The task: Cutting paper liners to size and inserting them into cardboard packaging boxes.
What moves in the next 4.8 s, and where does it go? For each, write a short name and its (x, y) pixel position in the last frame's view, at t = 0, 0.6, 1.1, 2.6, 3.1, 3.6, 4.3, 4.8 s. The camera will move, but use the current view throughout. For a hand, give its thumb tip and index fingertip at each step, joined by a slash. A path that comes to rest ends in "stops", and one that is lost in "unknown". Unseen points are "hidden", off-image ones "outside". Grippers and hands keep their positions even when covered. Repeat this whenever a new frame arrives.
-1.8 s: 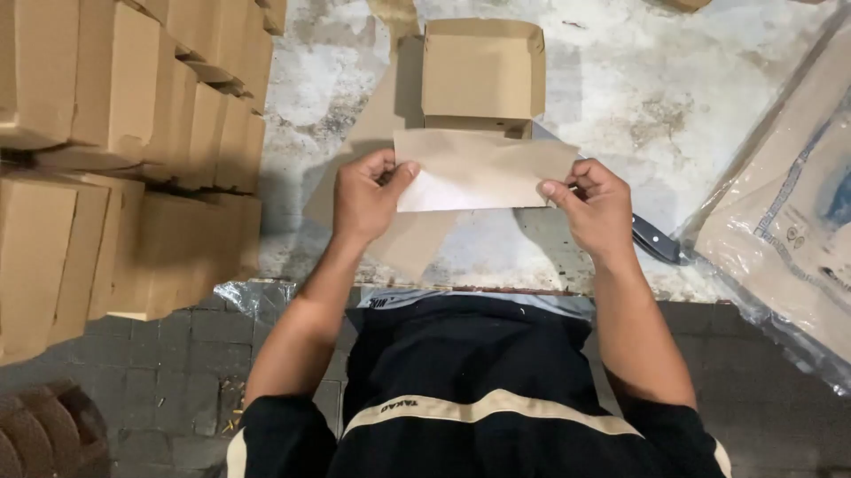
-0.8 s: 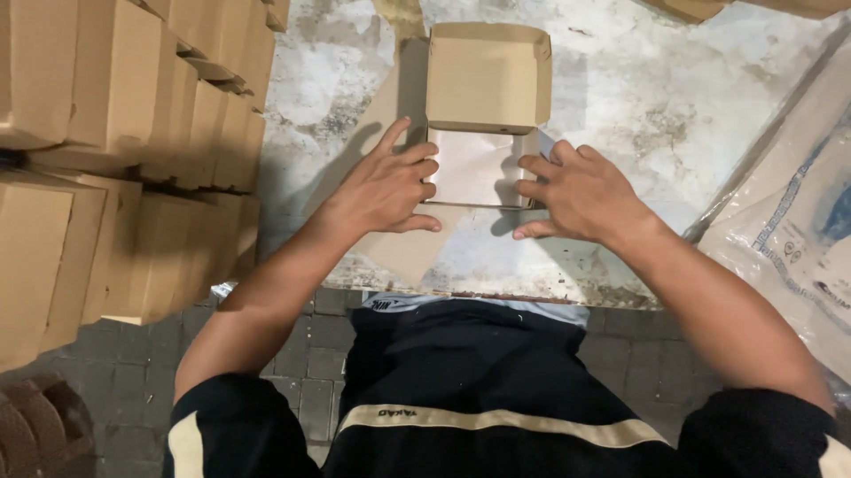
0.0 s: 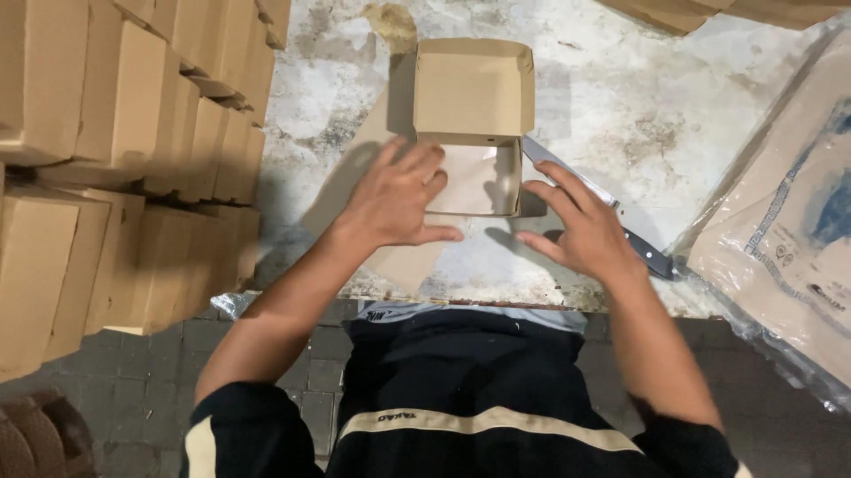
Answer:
cardboard box with hinged lid: (471, 127) (475, 135) (479, 185) outside outside stops
left hand: (460, 235)/(438, 179) (424, 126)/(405, 81) (440, 248)/(447, 200) (416, 196)/(406, 172) (416, 196)/(407, 173) (421, 140)/(406, 93) outside outside
right hand: (519, 236)/(523, 186) (511, 232)/(545, 177) (532, 229)/(562, 179) outside outside outside outside outside

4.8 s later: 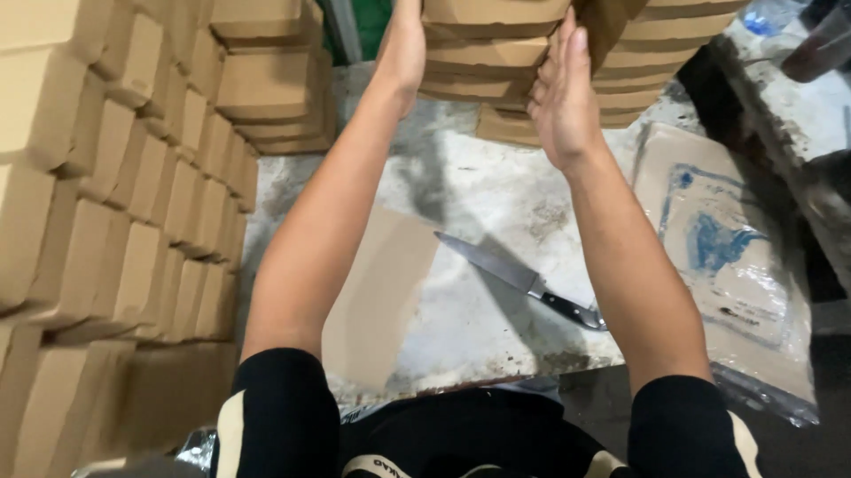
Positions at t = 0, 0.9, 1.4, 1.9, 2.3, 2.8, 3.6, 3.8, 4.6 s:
stack of cardboard boxes: (487, 46) (406, 109) (402, 106) (394, 158) stops
large brown paper sheet: (376, 295) (376, 295) (376, 295) (384, 269) (367, 282) (372, 288) (422, 294) (419, 295) (416, 297)
left hand: outside (370, 133)/(364, 121) (359, 121)/(345, 81) (397, 281)/(381, 246) (414, 372)/(384, 325) (387, 392)/(385, 381) (389, 361)/(379, 362) (386, 354)/(373, 348) (377, 336)/(360, 343)
right hand: (585, 36)/(565, 2) (453, 165)/(467, 136) (471, 137)/(469, 99) (507, 260)/(510, 223) (505, 324)/(508, 306) (424, 394)/(413, 348) (478, 332)/(497, 328) (468, 324)/(491, 324) (463, 321)/(484, 323)

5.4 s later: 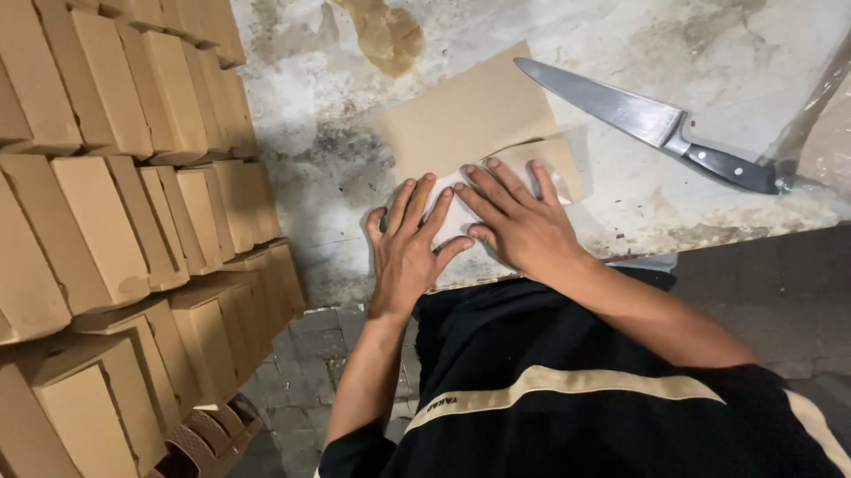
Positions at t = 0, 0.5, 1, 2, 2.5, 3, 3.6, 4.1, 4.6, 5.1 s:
large brown paper sheet: (479, 143) (479, 151) (449, 161) (534, 207) (551, 205) (520, 198) (537, 206) (529, 181) (529, 179) (531, 173)
left hand: (476, 240)/(452, 190) (469, 250)/(436, 189) (493, 256)/(452, 210) (445, 263)/(472, 244) (442, 174)/(446, 163) (489, 287)/(501, 275) (470, 243)/(483, 230) (471, 233)/(456, 231) (473, 212)/(475, 188) (502, 213)/(508, 175)
right hand: (469, 229)/(457, 186) (554, 208)/(560, 136) (662, 179)/(674, 144) (645, 278)/(691, 163) (639, 176)/(648, 155) (607, 210)/(595, 207) (610, 212)/(591, 211) (593, 205)/(622, 206) (581, 183)/(619, 194) (581, 177)/(622, 181)

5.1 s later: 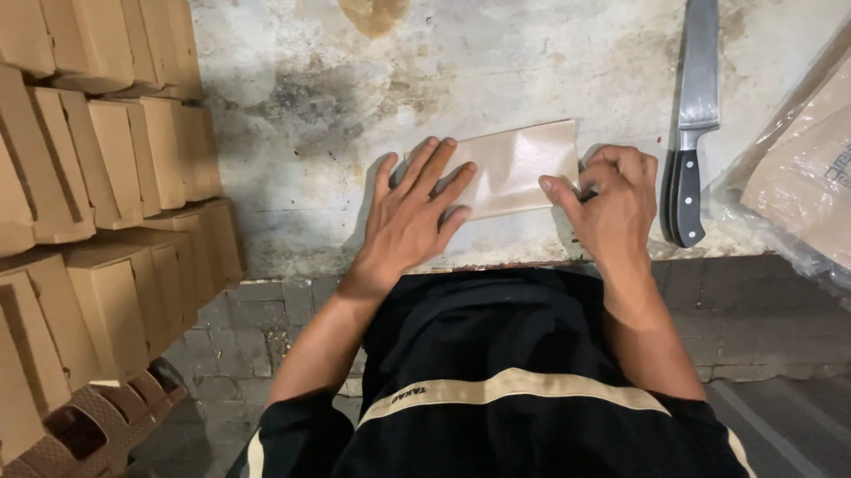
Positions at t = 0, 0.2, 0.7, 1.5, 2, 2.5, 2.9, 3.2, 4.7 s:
large brown paper sheet: (499, 170) (485, 170) (475, 179) (479, 147) (478, 145) (487, 149) (487, 149) (498, 162) (526, 226)
black-handled kitchen knife: (695, 113) (695, 113) (695, 113) (695, 119) (595, 303) (593, 303) (590, 297) (569, 275) (579, 302)
left hand: (464, 207)/(475, 169) (474, 213)/(471, 164) (449, 233)/(425, 153) (455, 239)/(467, 188) (487, 239)/(488, 190) (496, 232)/(493, 188) (496, 234)/(495, 192) (535, 229)/(519, 191) (555, 243)/(531, 161)
right hand: (546, 181)/(583, 191) (481, 212)/(488, 162) (508, 214)/(513, 137) (677, 162)/(720, 119) (603, 350)/(605, 325) (608, 345)/(600, 326) (603, 339)/(597, 319) (565, 318)/(595, 280) (569, 332)/(577, 347)

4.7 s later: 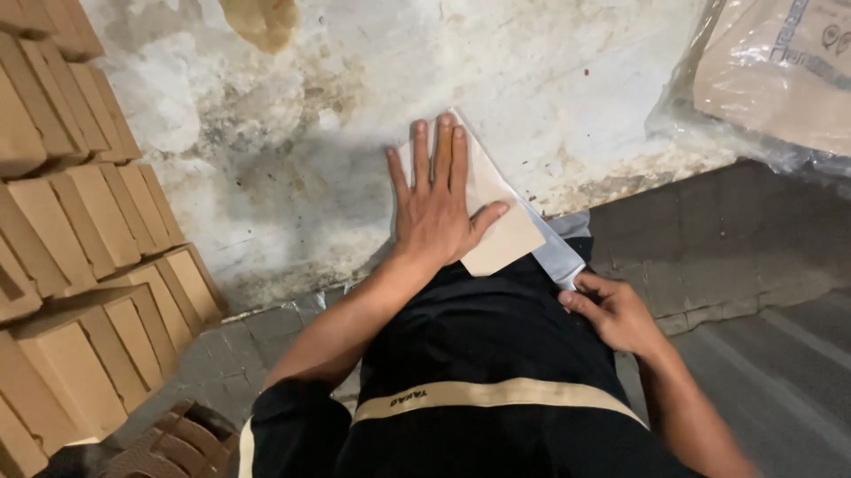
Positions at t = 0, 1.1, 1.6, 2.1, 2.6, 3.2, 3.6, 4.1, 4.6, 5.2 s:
large brown paper sheet: (476, 197) (478, 198) (457, 199) (467, 172) (418, 93) (459, 106) (467, 104) (463, 95) (474, 98) (489, 93)
black-handled kitchen knife: (558, 260) (604, 200) (573, 192) (647, 87) (611, 141) (597, 267) (600, 261) (580, 247) (570, 247) (561, 221)
left hand: (512, 206)/(462, 130) (486, 198)/(444, 132) (428, 196)/(391, 150) (449, 159)/(449, 141) (375, 119)/(368, 98) (508, 208)/(494, 133) (519, 200)/(515, 133) (518, 208)/(533, 151) (523, 201)/(539, 136) (521, 179)/(551, 141)
right hand: (556, 294)/(569, 308) (575, 254)/(581, 256) (519, 245)/(546, 238) (547, 166)/(589, 151) (585, 194)/(600, 211) (610, 304)/(611, 309) (604, 297)/(615, 312) (581, 286)/(596, 298) (573, 285)/(583, 293) (551, 251)/(562, 265)

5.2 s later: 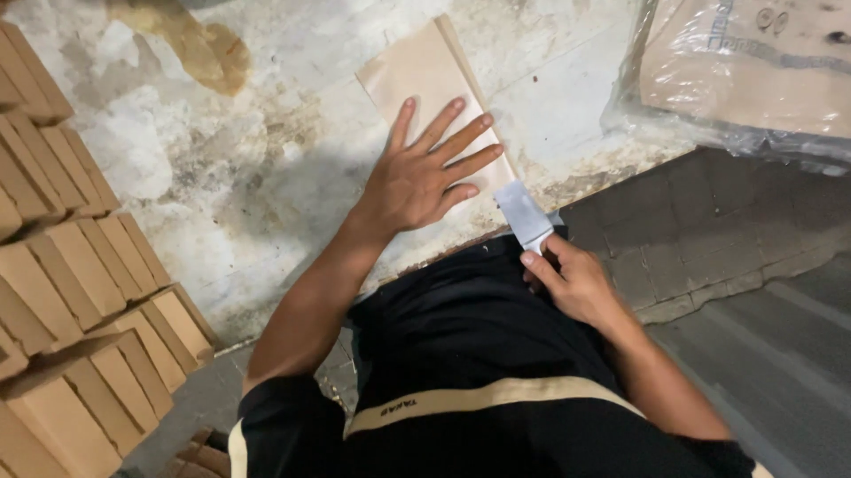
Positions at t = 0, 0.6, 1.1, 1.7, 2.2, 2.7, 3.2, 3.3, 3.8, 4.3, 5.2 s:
large brown paper sheet: (436, 109) (444, 116) (455, 131) (469, 159) (469, 161) (473, 173) (475, 174) (474, 176) (474, 163) (458, 150) (474, 146)
black-handled kitchen knife: (528, 223) (531, 222) (539, 234) (534, 241) (539, 232) (543, 230) (536, 216) (532, 205) (603, 201) (550, 51) (565, 62)
left hand: (478, 189)/(503, 149) (477, 192)/(508, 162) (481, 220)/(513, 193) (486, 204)/(511, 157) (486, 202)/(514, 159) (485, 220)/(514, 170) (483, 184)/(497, 125) (484, 185)/(497, 128) (477, 173)/(451, 88) (401, 152)/(385, 71) (378, 323)/(377, 292)
right hand: (520, 253)/(535, 265) (530, 254)/(539, 265) (537, 267)/(546, 282) (525, 267)/(534, 280) (531, 259)/(540, 276) (539, 266)/(542, 284) (524, 255)/(530, 271) (520, 243)/(527, 260) (578, 252)/(595, 255) (558, 129)/(580, 100) (586, 206)/(609, 162)

